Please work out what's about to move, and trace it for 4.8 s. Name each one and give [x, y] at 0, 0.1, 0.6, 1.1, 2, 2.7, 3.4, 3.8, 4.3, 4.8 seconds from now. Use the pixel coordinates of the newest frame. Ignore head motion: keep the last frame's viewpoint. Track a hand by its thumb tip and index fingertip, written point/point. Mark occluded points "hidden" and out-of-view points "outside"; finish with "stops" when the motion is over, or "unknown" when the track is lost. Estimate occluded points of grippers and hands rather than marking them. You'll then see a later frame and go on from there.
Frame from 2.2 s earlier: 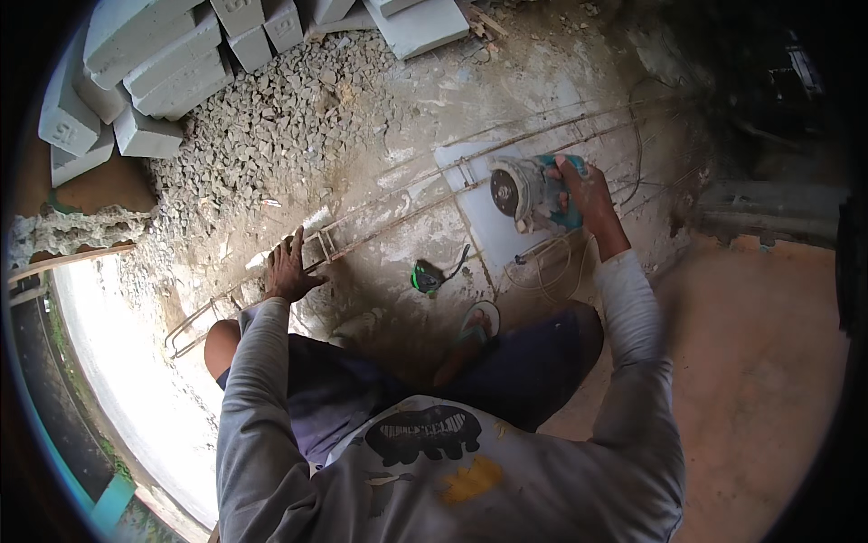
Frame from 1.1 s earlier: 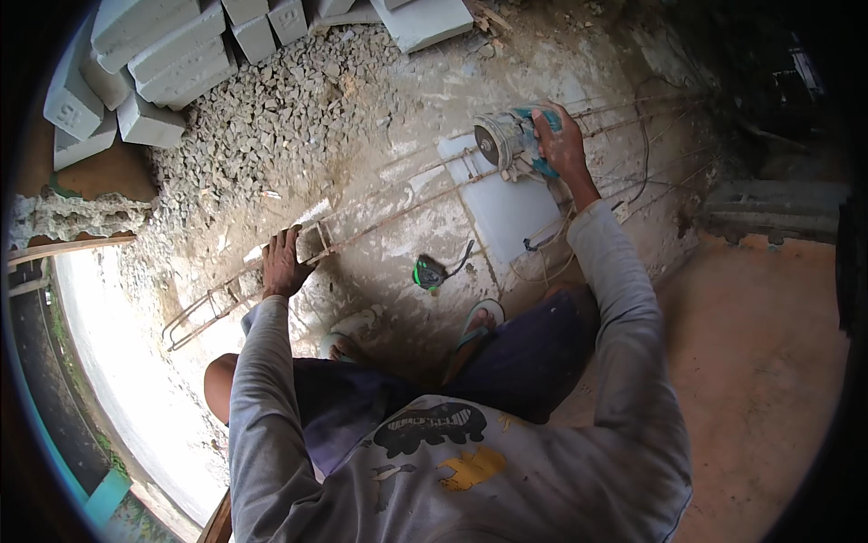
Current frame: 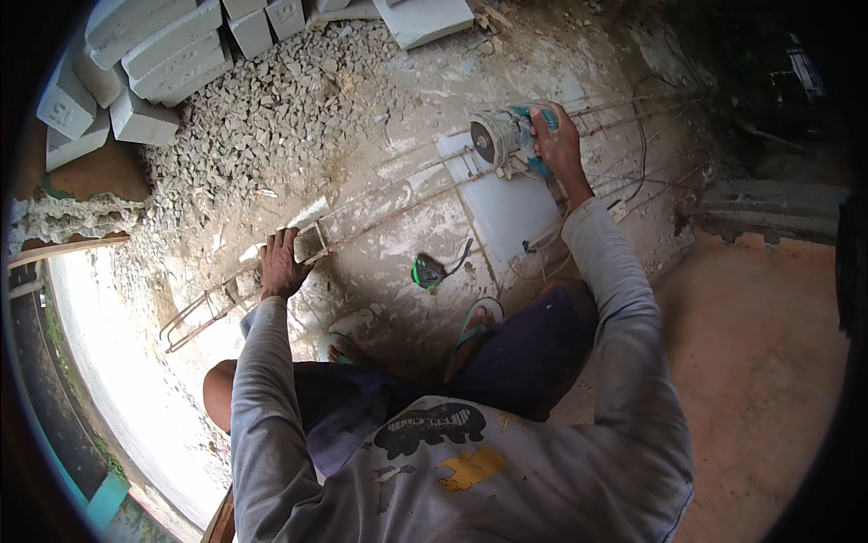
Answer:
right hand: [530, 111]/[535, 107] [529, 108]/[535, 105] [531, 107]/[534, 103] [524, 105]/[532, 101] [521, 104]/[533, 97] stops

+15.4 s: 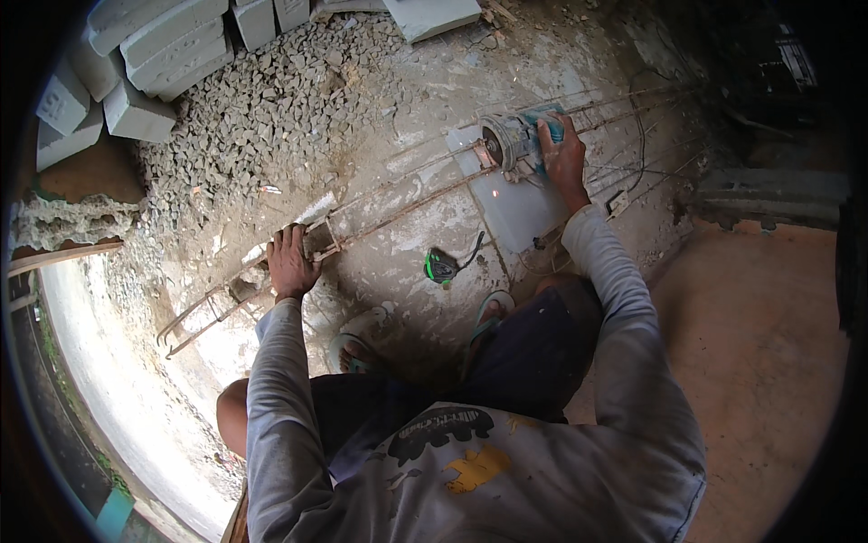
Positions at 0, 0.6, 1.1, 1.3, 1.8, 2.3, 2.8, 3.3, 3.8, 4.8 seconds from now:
long rebar cage: [416, 185] [415, 185] [417, 186] [416, 185] [416, 185] [415, 187] [427, 190] [421, 186] [406, 164] [408, 163]
left hand: [315, 256]/[301, 228] [316, 254]/[301, 228] [316, 256]/[302, 228] [313, 255]/[300, 228] [312, 257]/[299, 228] [310, 256]/[301, 223] [310, 265]/[313, 245] [326, 265]/[318, 218] [299, 237]/[304, 215] [292, 224]/[291, 223]
right hand: [539, 122]/[551, 113] [541, 123]/[552, 114] [548, 129]/[557, 122] [547, 128]/[557, 120] [539, 133]/[549, 126] [575, 131]/[576, 128] [636, 145]/[634, 144] [627, 145]/[625, 144] [614, 132]/[613, 129] [527, 93]/[538, 86]

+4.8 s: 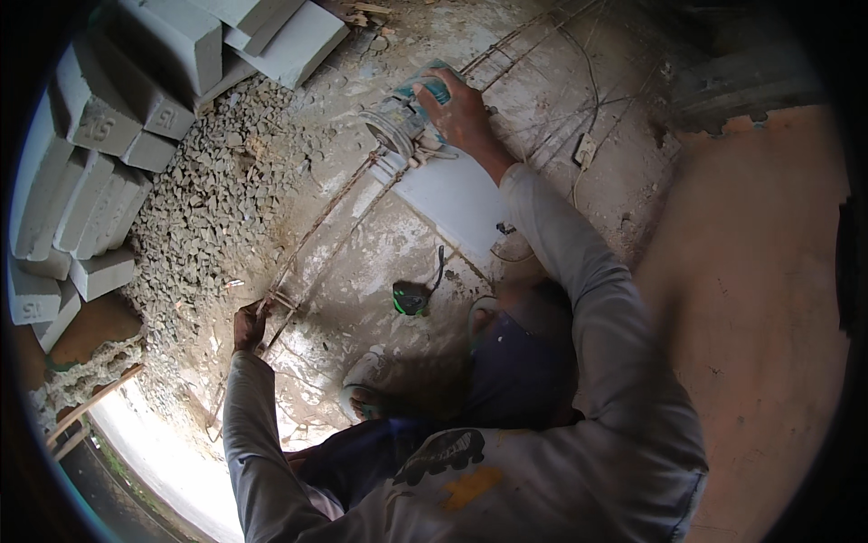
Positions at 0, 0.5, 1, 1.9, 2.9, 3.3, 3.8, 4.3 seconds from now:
right hand: [415, 90]/[428, 75] [415, 94]/[426, 78] [413, 90]/[425, 73] [407, 88]/[420, 71] [418, 92]/[428, 75] [431, 105]/[439, 88] stops

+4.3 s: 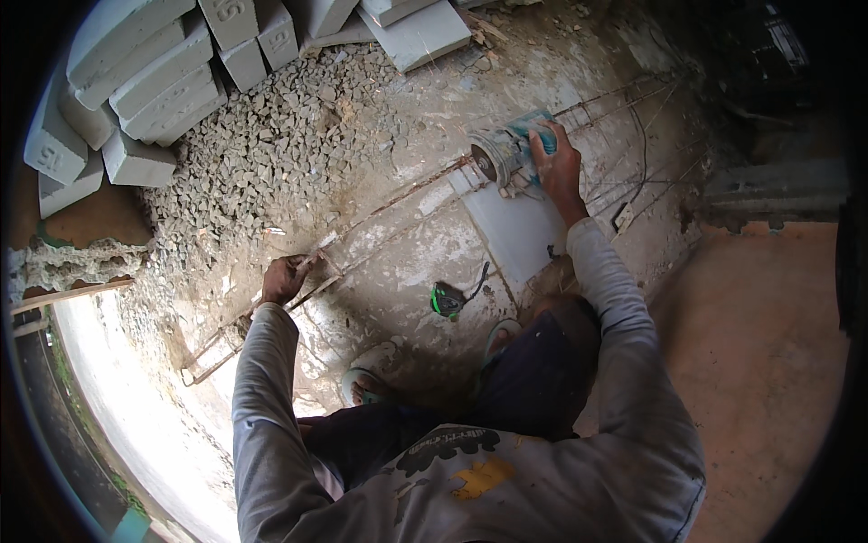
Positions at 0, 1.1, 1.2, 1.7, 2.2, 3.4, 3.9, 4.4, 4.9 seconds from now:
left hand: [311, 264]/[309, 262] [321, 296]/[307, 256] stops

